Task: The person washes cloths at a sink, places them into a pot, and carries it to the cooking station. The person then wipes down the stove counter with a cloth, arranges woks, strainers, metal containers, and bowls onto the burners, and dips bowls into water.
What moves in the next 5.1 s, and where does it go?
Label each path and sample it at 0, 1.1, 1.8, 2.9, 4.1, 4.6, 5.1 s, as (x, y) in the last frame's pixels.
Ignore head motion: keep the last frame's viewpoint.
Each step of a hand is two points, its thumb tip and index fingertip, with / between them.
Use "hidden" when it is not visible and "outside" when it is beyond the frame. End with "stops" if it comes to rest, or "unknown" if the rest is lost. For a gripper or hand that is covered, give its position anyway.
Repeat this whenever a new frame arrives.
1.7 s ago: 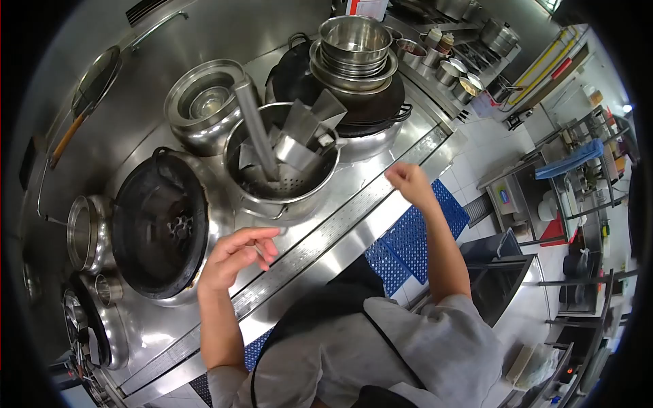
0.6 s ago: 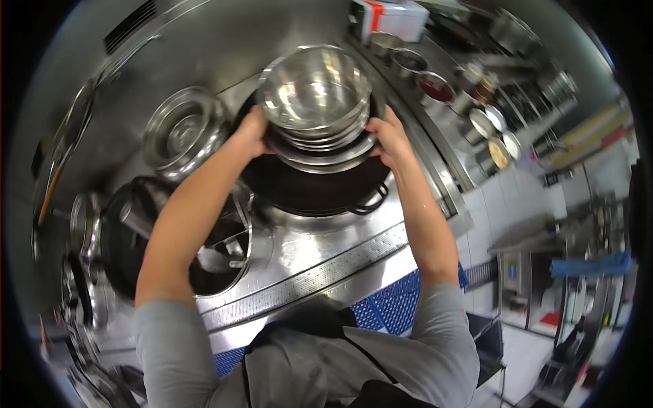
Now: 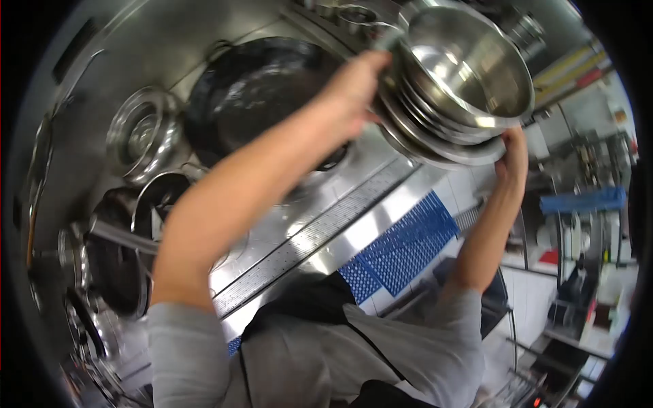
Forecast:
large black wok: (267, 102) (270, 114) (271, 114) (251, 63) (106, 274) (127, 264) (111, 269)
stack of wide shallow steel bowls: (441, 120) (401, 137) stops
round steel container 1: (464, 66) (428, 116) stops
round steel container 2: (449, 107) (393, 133) (393, 133) hidden hidden hidden hidden
round steel container 3: (443, 116) (388, 135) (388, 135) hidden hidden hidden hidden
round steel container 4: (438, 123) (383, 138) (383, 138) hidden hidden hidden hidden
left hand: (385, 52)/(400, 67) (221, 41)/(218, 40) (207, 49)/(208, 50) (158, 22)/(154, 25) (64, 311)/(67, 312) (59, 265)/(67, 261) (118, 322)/(119, 312)
right hand: (499, 124)/(495, 107) (356, 185)/(353, 184) (339, 151)/(347, 158) (359, 59)/(360, 77) (66, 283)/(70, 284) (136, 311)/(139, 309) (140, 328)/(145, 329)

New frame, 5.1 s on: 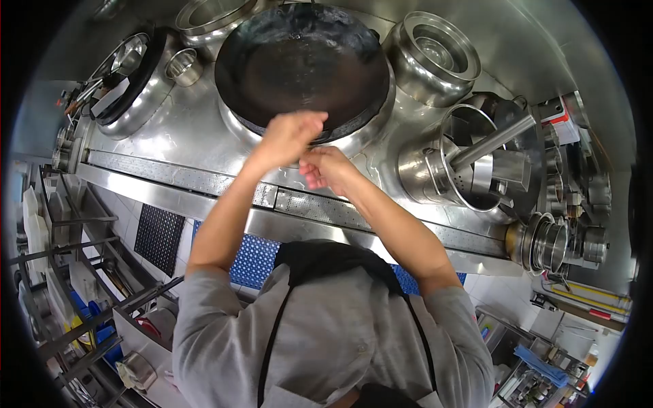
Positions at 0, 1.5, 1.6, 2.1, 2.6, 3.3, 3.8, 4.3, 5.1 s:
folded steel stand 1: (510, 169) (510, 169) (510, 169) (510, 169) (499, 166) (569, 197) (372, 84) (316, 81) (326, 66)
steel ring band: (483, 175) (483, 175) (483, 175) (483, 175) (483, 175) (483, 175) (483, 175) (483, 175) (524, 146)
left hand: (319, 122)/(322, 115) (305, 136)/(291, 144) (308, 136)/(293, 145) (466, 164)/(468, 146) (493, 165)/(493, 129) (462, 183)/(462, 159) (359, 209)/(358, 197) (291, 245)/(286, 234) (495, 155)/(487, 141)
right hand: (304, 155)/(306, 163) (391, 259)/(397, 257) (403, 263)/(406, 261) (538, 210)/(538, 208) (508, 188)/(515, 187) (606, 216)/(604, 204) (419, 62)/(419, 68) (343, 105)/(340, 105) (566, 188)/(567, 176)

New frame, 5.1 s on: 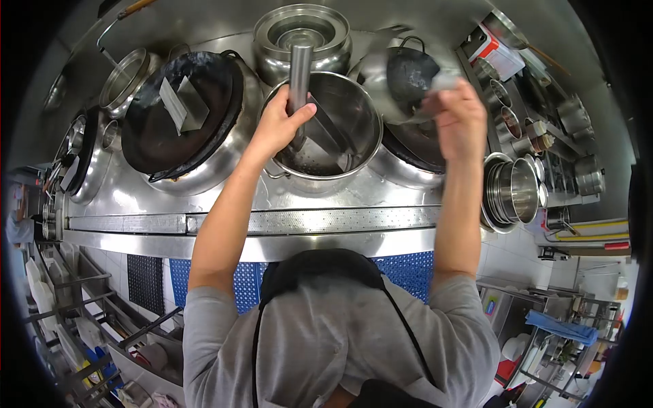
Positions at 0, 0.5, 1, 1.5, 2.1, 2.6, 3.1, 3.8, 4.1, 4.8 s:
large steel stockpot: (321, 131) (321, 131) (321, 131) (321, 131) (321, 131) (321, 131) (321, 131) (321, 131) (304, 121) (412, 40)
perforated steel strainer with tube handle: (301, 133) (289, 150) (291, 153) (280, 44) (430, 51) (423, 88) (400, 98) (407, 122) stops
steel ring band: (400, 82) (423, 108) (466, 131) stops
folded steel stand 2: (329, 133) (329, 133) (321, 133) (434, 46) (438, 85) (439, 100) (432, 102) (432, 102) (432, 102) hidden
left hand: (313, 107)/(304, 98) (296, 108)/(285, 113) (299, 107)/(287, 113) outside (471, 105)/(488, 104) (445, 144)/(451, 142) (452, 158)/(463, 150) (261, 140)/(258, 123) (199, 222)/(196, 217) (304, 177)/(302, 163)
right hand: (441, 91)/(440, 75) (417, 124)/(415, 116) (308, 112)/(308, 105) (458, 30)/(455, 18) (425, 84)/(434, 75) (413, 121)/(418, 106) (483, 200)/(481, 197) (371, 195)/(374, 182) (308, 166)/(323, 162) (469, 84)/(456, 75)

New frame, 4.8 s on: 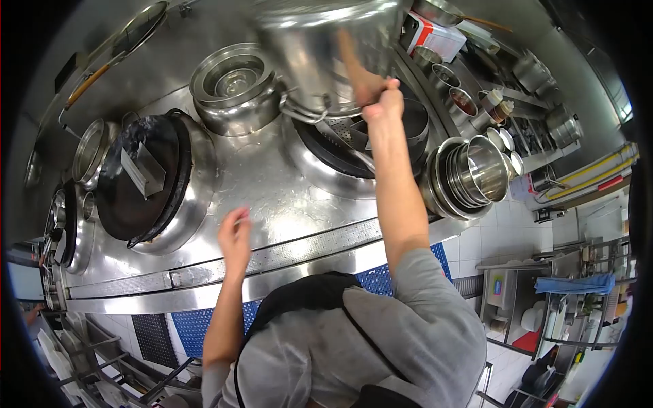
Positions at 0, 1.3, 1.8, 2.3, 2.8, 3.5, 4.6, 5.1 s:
round steel container 1: (487, 169) (487, 169) (487, 169) (487, 169) (486, 171) (476, 162) (234, 191) (228, 193)
round steel container 2: (469, 173) (469, 173) (469, 173) (469, 173) (472, 185) hidden (231, 207) (224, 213)
round steel container 3: (463, 175) (463, 175) (463, 175) (463, 175) (467, 189) hidden (233, 221) (225, 229)
round steel container 4: (457, 177) (457, 177) (457, 177) (457, 177) (461, 193) hidden (239, 249) (230, 255)
large steel stockpot: (332, 53) (355, 71) (359, 80) (366, 80) stops
left hand: (248, 220)/(245, 208) (340, 193)/(343, 179) (277, 230)/(277, 217) (290, 220)/(292, 209) (459, 173)/(453, 160) (416, 225)/(415, 97) (202, 208)/(204, 205) (195, 213)/(195, 204)
right hand: (395, 79)/(380, 74) (401, 100)/(396, 95) (400, 110)/(408, 109) (467, 185)/(467, 182) (489, 193)/(493, 190) (507, 197)/(514, 169) (260, 184)/(265, 193) (245, 181)/(251, 185)

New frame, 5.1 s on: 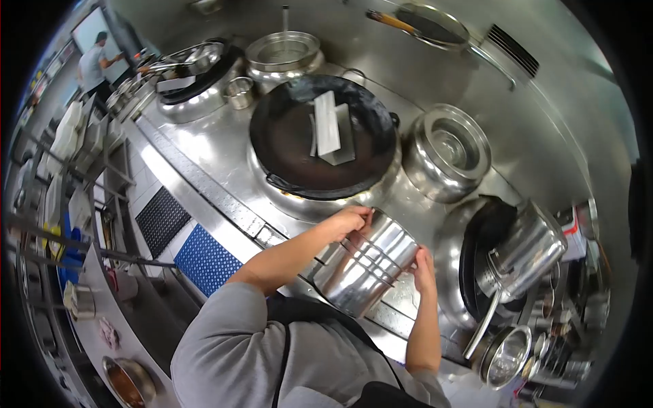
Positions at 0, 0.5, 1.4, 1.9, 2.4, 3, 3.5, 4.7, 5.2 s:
round steel container 1: (390, 235) (435, 168) (399, 99) (402, 104) stops
round steel container 2: (381, 250) (382, 269) (383, 268) (385, 283) (381, 249) (372, 252) (380, 248) (363, 63) (362, 74)
round steel container 3: (371, 263) hidden hidden hidden (374, 261) (368, 262) (358, 275) (363, 244) (362, 241)
left hand: (361, 227)/(369, 221) (355, 274)/(369, 231) (357, 269)/(373, 241) (350, 286)/(369, 248) (369, 228)/(367, 236) (349, 235)/(352, 236) (343, 237)/(367, 214) (331, 262)/(334, 253) (332, 262)/(337, 234)
right hand: (421, 249)/(414, 249) (465, 195)/(471, 201) (403, 111)/(408, 108) (423, 291)/(421, 279) (411, 264)/(411, 253) (401, 272)/(397, 278) (407, 270)/(411, 263) (370, 69)/(374, 68) (373, 82)/(375, 81)

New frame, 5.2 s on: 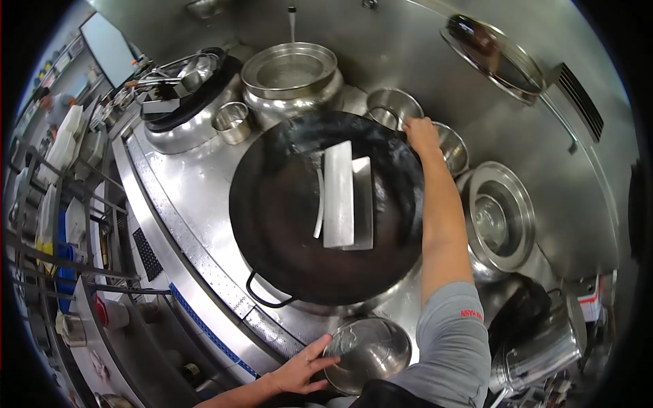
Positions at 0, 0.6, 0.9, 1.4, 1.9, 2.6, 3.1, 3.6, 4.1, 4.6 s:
round steel container 3: (367, 355) (382, 350) (398, 353) (374, 359) (364, 360) (363, 367) (359, 371) (376, 367) (581, 279) (539, 247)
round steel container 4: hidden hidden (373, 371) (354, 374) (345, 372) (346, 385) (342, 386) (340, 379) (378, 373) (387, 343)
left hand: (328, 380)/(337, 355) (343, 366)/(356, 329) (382, 346)/(385, 342) (355, 340)/(360, 343) (347, 338)/(353, 343) (337, 351)/(338, 350) (335, 352)/(340, 350) (359, 366)/(365, 325) (363, 391)/(361, 380) (380, 384)/(373, 368)
right hand: (407, 126)/(410, 124) (416, 371)/(415, 354) (427, 373)/(421, 361) (404, 378)/(398, 382) (397, 379)/(392, 386) (402, 385)/(399, 392) (398, 387)/(393, 393) (382, 392)/(384, 387) (557, 316)/(560, 321) (535, 249)/(537, 252)

